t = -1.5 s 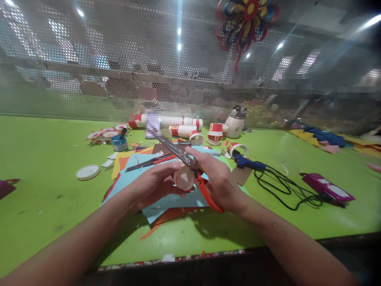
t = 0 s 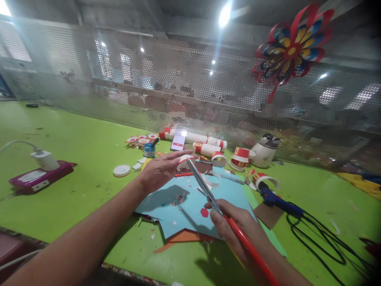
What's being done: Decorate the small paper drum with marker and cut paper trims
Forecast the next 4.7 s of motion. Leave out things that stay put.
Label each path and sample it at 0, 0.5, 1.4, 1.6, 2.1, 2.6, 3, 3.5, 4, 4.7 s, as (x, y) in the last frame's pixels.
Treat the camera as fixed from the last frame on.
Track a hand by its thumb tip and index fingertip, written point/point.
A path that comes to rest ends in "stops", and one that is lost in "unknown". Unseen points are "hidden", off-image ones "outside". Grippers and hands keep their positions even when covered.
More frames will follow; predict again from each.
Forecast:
scissors with red and yellow handles: (217, 208) (217, 209) (217, 210) (217, 210) (218, 211) (216, 210) (223, 209) (224, 213) stops
left hand: (181, 160)/(192, 153) (181, 161)/(192, 152) (182, 161)/(192, 148) (182, 161)/(192, 149) (182, 162)/(192, 151) (182, 162)/(191, 151) (180, 163)/(192, 152) (176, 169)/(193, 157) stops
right hand: (209, 209)/(205, 215) (208, 212)/(205, 215) (208, 213)/(203, 215) (208, 214)/(203, 215) (207, 214)/(204, 215) (205, 213)/(204, 216) (224, 209)/(213, 227) (230, 207)/(208, 219) (229, 210)/(209, 221) (228, 210)/(209, 224)

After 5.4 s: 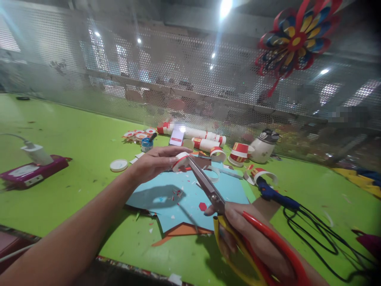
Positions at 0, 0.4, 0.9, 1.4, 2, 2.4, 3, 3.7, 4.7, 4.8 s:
left hand: (178, 161)/(191, 153) (184, 165)/(191, 147) (188, 167)/(190, 148) (189, 167)/(190, 149) (190, 168)/(191, 150) (191, 168)/(194, 149) (191, 169)/(194, 151) (183, 162)/(188, 151) (178, 156)/(186, 167) (177, 156)/(185, 167)
right hand: (224, 203)/(207, 214) (217, 209)/(205, 213) (210, 214)/(209, 221) (209, 214)/(207, 214) (207, 212)/(204, 209) (207, 212)/(205, 210) (208, 212)/(204, 209) (224, 200)/(219, 228) (228, 209)/(208, 228) (228, 210)/(216, 240)

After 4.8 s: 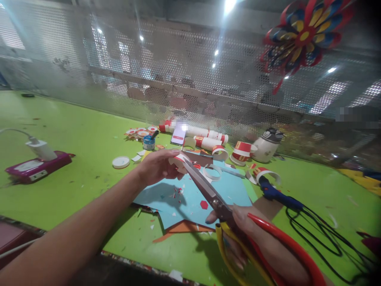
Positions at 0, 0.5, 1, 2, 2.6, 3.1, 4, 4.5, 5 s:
scissors with red and yellow handles: (223, 211) (224, 212) (222, 210) (221, 209) (220, 206) (225, 201) (236, 194) (229, 197) (233, 197)
small red and white paper cup drum: (180, 163) (180, 163) (180, 165) (180, 164) (183, 163) (186, 155) (208, 190) stops
left hand: (180, 154)/(187, 165) (180, 154)/(185, 165) (182, 154)/(187, 166) (182, 153)/(187, 165) (185, 153)/(187, 165) (188, 156)/(191, 148) (213, 197)/(221, 190) (217, 203)/(216, 198) (217, 202)/(217, 196)
right hand: (230, 208)/(217, 238) (233, 209)/(221, 235) (231, 214)/(236, 243) (225, 209)/(214, 229) (222, 202)/(218, 228) (217, 207)/(213, 215) (221, 199)/(221, 184) (220, 203)/(218, 186) (225, 201)/(223, 185)

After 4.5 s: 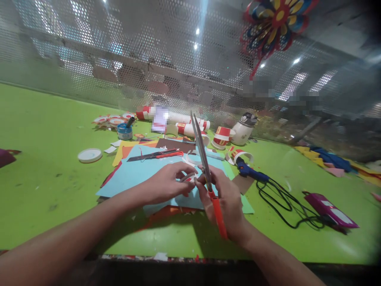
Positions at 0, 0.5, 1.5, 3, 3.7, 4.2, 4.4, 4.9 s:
scissors with red and yellow handles: (208, 179) (212, 179) (218, 171) (204, 186) (203, 180) (206, 181) stops
small red and white paper cup drum: (189, 179) (190, 177) (190, 180) (159, 135) (165, 140) stops
left hand: (198, 186)/(198, 181) (197, 185)/(198, 179) (196, 189)/(202, 174) (170, 144)/(165, 124) (167, 150)/(166, 124) (172, 150)/(170, 128) stops
right hand: (201, 185)/(198, 169) (206, 183)/(203, 168) (202, 180)/(203, 166) (191, 187)/(195, 177) (201, 183)/(202, 169) (206, 184)/(202, 170) (207, 184)/(203, 170) (210, 184)/(203, 171)

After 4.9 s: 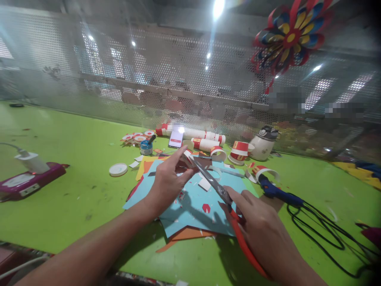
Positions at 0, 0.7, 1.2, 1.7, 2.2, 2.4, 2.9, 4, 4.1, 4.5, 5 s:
scissors with red and yellow handles: (227, 200) (229, 202) (233, 205) (242, 194) (242, 186) (243, 190) (249, 187) (243, 190) (243, 193) (241, 192) (241, 188)
small red and white paper cup drum: (187, 158) (187, 159) (187, 161) (183, 163) (207, 180) (213, 190) (212, 186) (212, 194) (212, 196) (213, 190) (203, 174)
left hand: (193, 168)/(190, 146) (193, 168)/(190, 147) (192, 168)/(192, 150) (189, 167)/(189, 153) (209, 193)/(210, 173) (213, 202)/(218, 182) (212, 198)/(217, 182) (213, 205)/(219, 190) (211, 206)/(220, 192) (215, 204)/(221, 186) (210, 179)/(210, 171)
right hand: (233, 205)/(223, 190) (235, 205)/(224, 191) (224, 207)/(217, 202) (239, 194)/(233, 183) (229, 192)/(224, 176) (225, 194)/(223, 179) (229, 193)/(229, 179) (225, 196)/(223, 180) (225, 197)/(223, 181) (224, 196)/(223, 183) (228, 192)/(226, 177)

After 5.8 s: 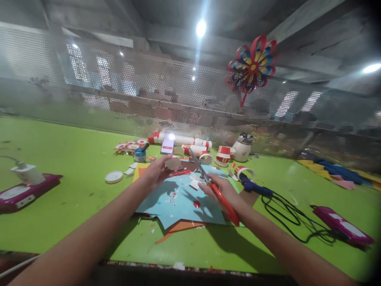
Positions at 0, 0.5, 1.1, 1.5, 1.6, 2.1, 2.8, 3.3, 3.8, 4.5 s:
scissors with red and yellow handles: (210, 184) (209, 190) (212, 190) (210, 190) (211, 190) (209, 194) (210, 202) (214, 197) (217, 198) (215, 203)
small red and white paper cup drum: (173, 163) (171, 159) (179, 171) (178, 176) (176, 177) (164, 160) (173, 168) (174, 171) (173, 173) (171, 175)
left hand: (174, 157)/(177, 159) (175, 155)/(177, 157) (180, 165)/(183, 167) (180, 168)/(182, 172) (177, 170)/(179, 173) (165, 156)/(169, 158) (169, 162)/(180, 164) (170, 165)/(180, 169) (168, 164)/(179, 170) (170, 164)/(180, 173)
right hand: (200, 184)/(200, 182) (201, 193)/(201, 181) (204, 193)/(203, 183) (204, 196)/(203, 188) (205, 196)/(204, 187) (203, 200)/(202, 193) (202, 209)/(201, 205) (211, 206)/(211, 213) (222, 203)/(210, 214) (221, 211)/(211, 221)

